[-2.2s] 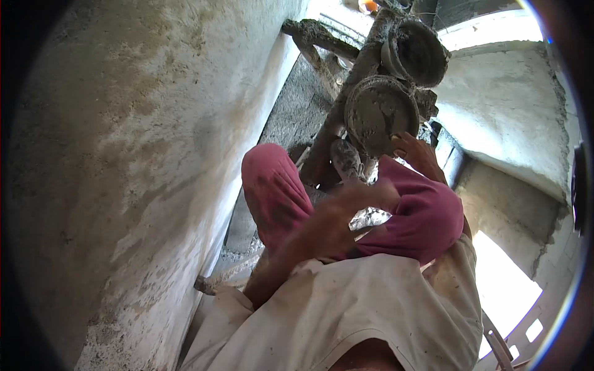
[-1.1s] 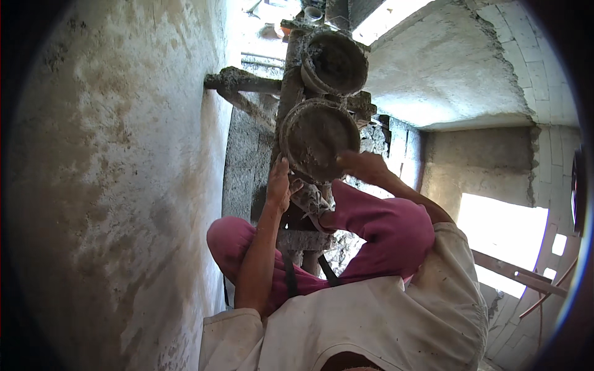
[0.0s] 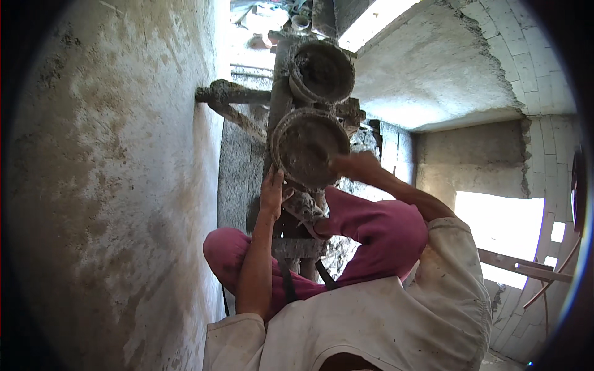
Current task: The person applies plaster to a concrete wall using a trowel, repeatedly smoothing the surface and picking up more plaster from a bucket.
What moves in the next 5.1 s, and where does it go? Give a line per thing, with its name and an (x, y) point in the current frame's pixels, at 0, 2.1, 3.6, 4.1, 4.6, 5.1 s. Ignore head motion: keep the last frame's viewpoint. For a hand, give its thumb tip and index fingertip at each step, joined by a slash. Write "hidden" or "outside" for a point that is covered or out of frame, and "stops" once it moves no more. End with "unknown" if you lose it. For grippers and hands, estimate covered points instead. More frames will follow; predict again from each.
plaster bucket with wire handle: (310, 149) (309, 149) (295, 255) hidden hidden hidden
pointed trowel with wooden handle: (319, 154) hidden (344, 111) hidden hidden hidden
left hand: (282, 171)/(280, 164) (291, 165)/(280, 161) (258, 330)/(236, 301) unknown
right hand: (341, 170)/(338, 159) (357, 196)/(363, 187) (402, 205)/(380, 163) unknown

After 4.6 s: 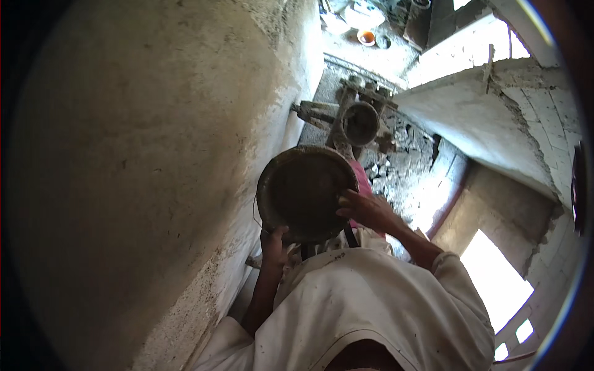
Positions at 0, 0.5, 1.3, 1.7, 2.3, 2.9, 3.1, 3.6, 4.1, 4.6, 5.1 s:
plaster bucket with wire handle: (307, 194) (328, 155) (280, 160) (282, 174) (326, 131) (301, 130) (285, 137) (303, 129) (330, 117) (304, 115) (287, 143)
pointed trowel with wooden handle: (329, 192) (355, 165) outside (302, 87) (343, 131) (459, 40) outside (357, 97) (347, 119) (400, 53) outside
left hand: (287, 228)/(280, 212) (301, 186)/(296, 170) (277, 191)/(270, 180) (278, 210)/(273, 205) (299, 163)/(293, 148) (284, 165)/(275, 155) (280, 172)/(270, 161) (288, 168)/(280, 157) (302, 149)/(295, 137) (287, 151)/(279, 141) (274, 179)/(265, 171)
right hand: (342, 213)/(345, 198) (374, 198)/(373, 186) (282, 21)/(298, 11) (339, 126)/(335, 104) (359, 153)/(359, 144) (417, 51)/(426, 51) outside (378, 128)/(376, 115) (361, 136)/(359, 134) (408, 97)/(406, 90) (224, 13)/(244, 5)

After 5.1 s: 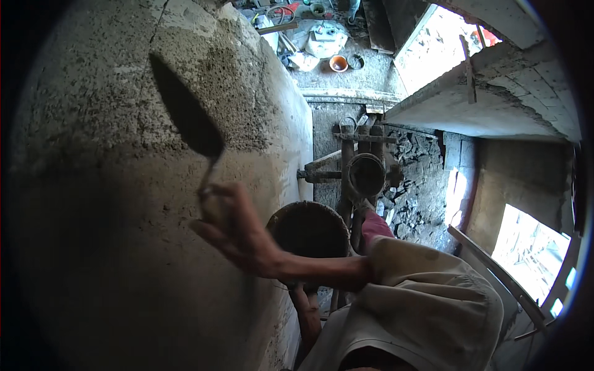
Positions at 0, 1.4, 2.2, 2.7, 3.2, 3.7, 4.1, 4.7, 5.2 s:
plaster bucket with wire handle: (308, 239) (307, 199) (315, 243) (318, 240) (303, 240) (305, 245) (321, 221) (332, 209) (309, 219)
pointed trowel with wooden handle: (201, 134) (406, 91) (345, 236) (345, 272) (510, 117) (56, 93) (355, 217) (359, 218) (430, 84)
left hand: (307, 275)/(297, 269) (307, 237)/(299, 230) (316, 280)/(306, 272) (307, 278)/(301, 267) (301, 276)/(294, 266) (308, 268)/(298, 255) (317, 265)/(305, 253) (323, 251)/(313, 239) (308, 260)/(295, 248)
right hand: (217, 211)/(227, 179) (376, 126)/(386, 119) (366, 265)/(361, 253) (362, 288)/(357, 275) (450, 145)/(464, 135) (177, 258)/(141, 187) (374, 228)/(374, 214) (394, 239)/(385, 221) (384, 139)/(404, 122)

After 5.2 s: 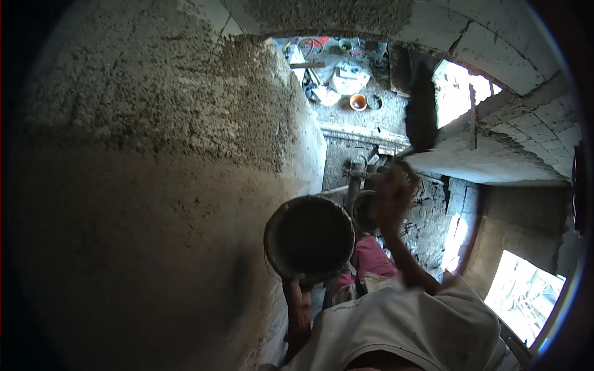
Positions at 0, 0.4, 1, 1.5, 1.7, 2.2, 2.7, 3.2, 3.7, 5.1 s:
plaster bucket with wire handle: (309, 239) (306, 252) (321, 257) (320, 219) (311, 210) (304, 240) (317, 229) (313, 211) (296, 244) (308, 264)
pointed trowel with wooden handle: (420, 132) (143, 139) (333, 265) (365, 194) (410, 137) (290, 113) (333, 232) (360, 168) hidden (338, 276)
left hand: (303, 274)/(293, 263) (303, 296)/(295, 284) (305, 288)/(299, 276) (309, 249)/(303, 237) (303, 240)/(293, 229) (302, 267)/(294, 256) (303, 259)/(300, 252) (303, 241)/(297, 230) (292, 276)/(286, 266) (294, 295)/(287, 285)
right hand: (377, 176)/(396, 163) (204, 251)/(195, 205) (345, 279)/(340, 271) (385, 230)/(379, 220) (390, 170)/(401, 162) (281, 163)/(292, 146) (346, 248)/(344, 242) (383, 210)/(376, 200) (212, 111)/(204, 104) (365, 307)/(360, 291)

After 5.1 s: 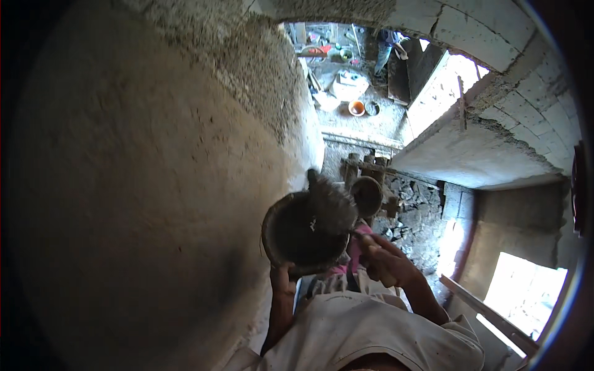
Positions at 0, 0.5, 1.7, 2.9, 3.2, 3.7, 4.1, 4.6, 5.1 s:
plaster bucket with wire handle: (305, 233) (286, 241) (314, 242) (300, 252) (299, 269) (293, 269) (290, 262) (298, 244) (309, 220)
pointed trowel with wooden handle: (340, 214) hidden (330, 245) (319, 204) (277, 152) (231, 129) (458, 71) (242, 61) (326, 214)
left hand: (291, 265)/(283, 256) (286, 276)/(278, 265) (298, 271)/(291, 260) (288, 281)/(280, 271) (290, 299)/(285, 292) (294, 304)/(289, 298) (281, 294)/(284, 293) (294, 295)/(288, 286) (298, 256)/(290, 245)
right hand: (371, 247)/(363, 234) (262, 104)/(273, 89) (353, 261)/(349, 256) (333, 240)/(334, 224) (271, 163)/(273, 166) (237, 150)/(239, 148) (409, 92)/(421, 88) (246, 144)/(250, 109) (341, 221)/(342, 211)

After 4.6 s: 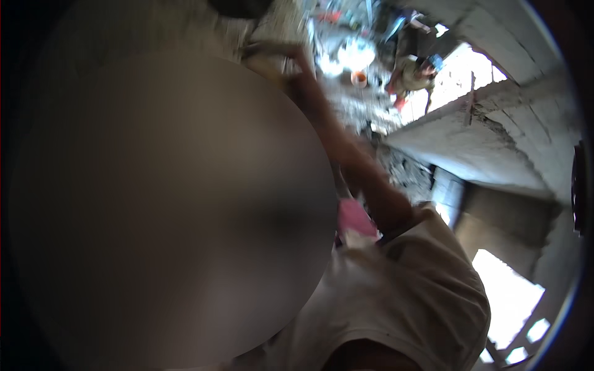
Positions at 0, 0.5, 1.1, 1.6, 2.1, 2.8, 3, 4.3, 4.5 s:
plaster bucket with wire handle: (287, 212) (301, 190) (308, 193) (291, 195) (279, 207) (314, 165) (319, 166) (289, 197) (292, 197)
pointed trowel with wooden handle: (249, 19) (319, 186) (323, 201) (393, 117) outside (339, 169) (335, 177) hidden (313, 104)
left hand: (279, 264)/(273, 254) (286, 226)/(278, 213) (287, 224)/(280, 210) (275, 225)/(269, 218) (280, 246)/(275, 240) (297, 199)/(288, 186) (299, 195)/(291, 181) (280, 232)/(275, 229) (275, 221)/(270, 217)
right hand: (244, 113)/(252, 72) (333, 195)/(335, 185) (341, 214)/(338, 206) (402, 168)/(391, 151) outside (350, 180)/(351, 177) (347, 181)/(348, 180) (161, 16)/outside (308, 149)/(310, 133)

